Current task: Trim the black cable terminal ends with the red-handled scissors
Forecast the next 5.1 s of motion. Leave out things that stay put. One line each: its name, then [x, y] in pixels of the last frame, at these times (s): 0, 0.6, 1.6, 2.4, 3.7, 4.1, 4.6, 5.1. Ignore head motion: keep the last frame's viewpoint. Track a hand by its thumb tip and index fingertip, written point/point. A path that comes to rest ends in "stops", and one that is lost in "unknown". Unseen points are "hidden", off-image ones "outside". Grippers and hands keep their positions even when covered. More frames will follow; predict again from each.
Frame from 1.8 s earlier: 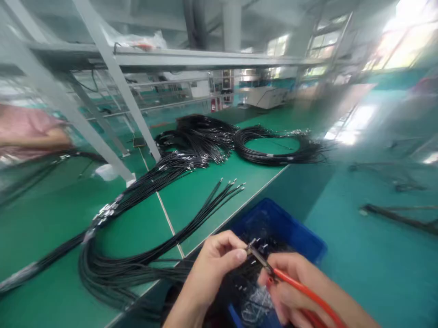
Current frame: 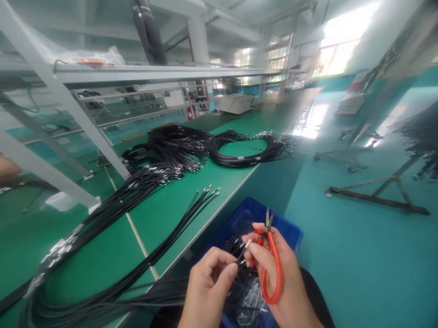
red-handled scissors: [270, 244] [262, 248] [256, 249] [254, 248] [240, 282] [241, 279] [246, 284] [244, 278]
black cable with terminal end: [242, 254] [235, 257] [223, 251] [227, 254] [217, 247] [221, 247] [220, 246] [223, 250]
left hand: [238, 262]/[237, 271] [237, 262]/[238, 264] [220, 252]/[221, 248] [230, 260]/[228, 271] [218, 252]/[219, 252] [225, 254]/[226, 256] [223, 251]/[222, 252] [225, 254]/[226, 258]
right hand: [250, 241]/[257, 227] [246, 243]/[249, 235] [238, 246]/[241, 238] [235, 243]/[240, 234] [216, 290]/[221, 281] [219, 281]/[222, 274] [224, 292]/[228, 283] [223, 278]/[227, 277]

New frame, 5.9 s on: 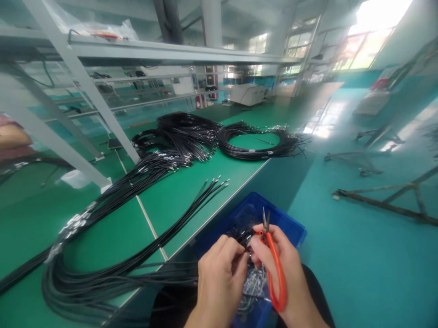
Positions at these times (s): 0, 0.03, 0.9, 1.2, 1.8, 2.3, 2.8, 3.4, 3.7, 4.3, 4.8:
red-handled scissors: [271, 248] [270, 248] [269, 268] [267, 266] [267, 246] [255, 264] [262, 271] [260, 271] [269, 262] [237, 257] [284, 241]
black cable with terminal end: [247, 250] [247, 250] [236, 246] [236, 245] [242, 255] [241, 253] [228, 246] [227, 249] [243, 254] hidden hidden
black cable with terminal end: hidden hidden hidden hidden hidden hidden hidden hidden hidden [194, 206] [250, 245]
left hand: [244, 252]/[247, 264] [244, 252]/[247, 264] [235, 249]/[232, 255] [236, 247]/[234, 254] [243, 259]/[237, 265] [242, 256]/[236, 264] [228, 247]/[230, 257] [226, 249]/[228, 260] [235, 252]/[238, 252] [190, 223]/[191, 217] [244, 247]/[245, 256]
right hand: [248, 241]/[257, 231] [248, 241]/[256, 231] [256, 281]/[245, 272] [255, 273]/[245, 271] [244, 245]/[247, 228] [243, 250]/[248, 234] [257, 295]/[240, 278] [246, 292]/[236, 282] [252, 278]/[249, 261] [229, 251]/[232, 245] [262, 236]/[269, 222]

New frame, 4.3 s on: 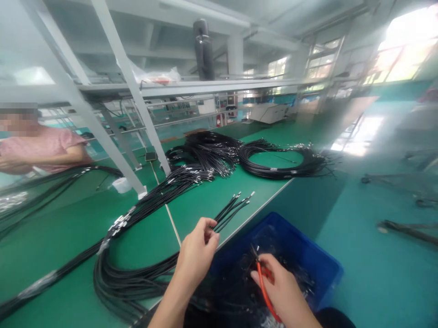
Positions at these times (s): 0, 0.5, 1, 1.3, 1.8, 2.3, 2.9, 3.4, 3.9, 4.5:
red-handled scissors: [262, 280] [317, 269] [308, 267] [295, 273] [297, 271] [295, 266] [282, 280] [286, 289] [276, 293] [281, 291]
black cable with terminal end: [220, 219] [278, 266] [277, 269] [275, 263] [271, 265] [263, 259] [265, 262] [257, 256] stops
left hand: [216, 234]/[217, 229] [272, 267]/[274, 277] [275, 273]/[276, 282] [277, 264]/[273, 269] [272, 264]/[271, 269] [255, 259]/[266, 260] [269, 271]/[266, 277] [257, 258]/[254, 264] [256, 261]/[257, 261] [257, 260]/[261, 260]
right hand: [253, 271]/[256, 265] [292, 258]/[298, 245] [286, 257]/[289, 246] [270, 262]/[278, 251] [276, 263]/[279, 253] [277, 257]/[278, 248] [271, 264]/[275, 247] [272, 273]/[277, 257] [257, 294]/[256, 284] [260, 290]/[263, 286]

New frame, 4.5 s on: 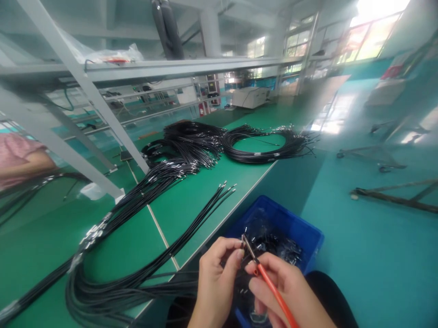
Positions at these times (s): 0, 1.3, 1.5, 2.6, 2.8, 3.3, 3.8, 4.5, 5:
red-handled scissors: [266, 277] [283, 261] [280, 257] [277, 273] [275, 281] [282, 268] [286, 253] [298, 249] [284, 256]
black cable with terminal end: [243, 245] [255, 254] [256, 256] [243, 252] [244, 252] hidden hidden hidden hidden
black cable with terminal end: hidden hidden hidden hidden hidden [201, 215] [254, 231] [265, 256] [259, 252]
left hand: [242, 251]/[246, 249] [251, 259]/[256, 266] [252, 260]/[257, 267] [244, 255]/[243, 262] [243, 256]/[243, 261] [191, 229]/[194, 231] [246, 242]/[248, 231] [262, 263]/[262, 270] [260, 252]/[260, 263]
right hand: [245, 281]/[249, 275] [257, 250]/[264, 237] [253, 248]/[264, 237] [263, 282]/[254, 276] [256, 295]/[257, 289] [264, 275]/[260, 266] [263, 244]/[265, 234] [274, 241]/[279, 228] [257, 251]/[265, 237]

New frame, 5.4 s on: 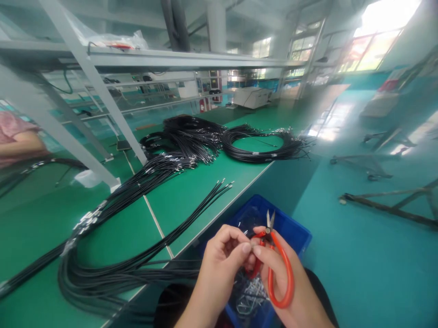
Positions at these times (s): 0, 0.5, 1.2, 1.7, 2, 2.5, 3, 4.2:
red-handled scissors: [276, 248] [272, 243] [271, 245] [266, 253] [258, 262] [255, 268] [257, 266] [276, 264]
black cable with terminal end: [250, 242] [242, 240] [244, 244] [243, 244] [242, 241] [233, 234] [238, 235] [244, 240]
left hand: [251, 243]/[248, 247] [237, 241]/[248, 243] [246, 248]/[241, 258] [250, 251]/[243, 261] [241, 244]/[239, 254] [235, 238]/[236, 238] [240, 241]/[241, 242] [241, 244]/[244, 247]
right hand: [256, 241]/[258, 231] [254, 236]/[253, 229] [250, 237]/[260, 226] [247, 240]/[252, 228] [253, 247]/[254, 235] [235, 271]/[234, 266] [237, 262]/[237, 261] [253, 267]/[258, 251]

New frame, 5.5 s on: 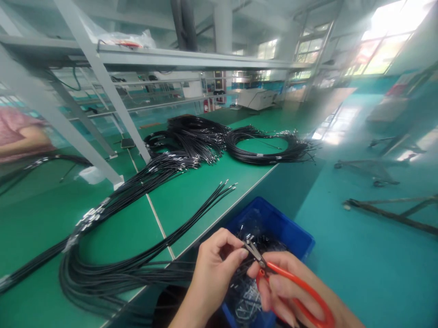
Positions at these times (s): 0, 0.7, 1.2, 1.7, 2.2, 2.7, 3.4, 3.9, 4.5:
red-handled scissors: [279, 271] [281, 280] [288, 261] [286, 256] [292, 257] [300, 250] [283, 255] [284, 256] [285, 251]
black cable with terminal end: [245, 246] [242, 244] [261, 264] hidden hidden hidden hidden hidden hidden
black cable with terminal end: hidden hidden hidden [194, 202] [270, 246] [267, 256] [256, 252] [254, 255] [248, 248]
left hand: [245, 249]/[242, 254] [244, 249]/[239, 253] [253, 261]/[257, 262] [181, 218]/[185, 222] [262, 253]/[273, 255] [263, 260]/[265, 271] [259, 250]/[259, 257] [253, 251]/[256, 261] [244, 246]/[245, 247]
right hand: [267, 284]/[254, 271] [271, 301]/[258, 284] [271, 263]/[261, 251] [270, 254]/[261, 243] [265, 246]/[268, 234] [277, 240]/[281, 228] [261, 250]/[265, 238] [262, 252]/[265, 240] [265, 247]/[266, 237]

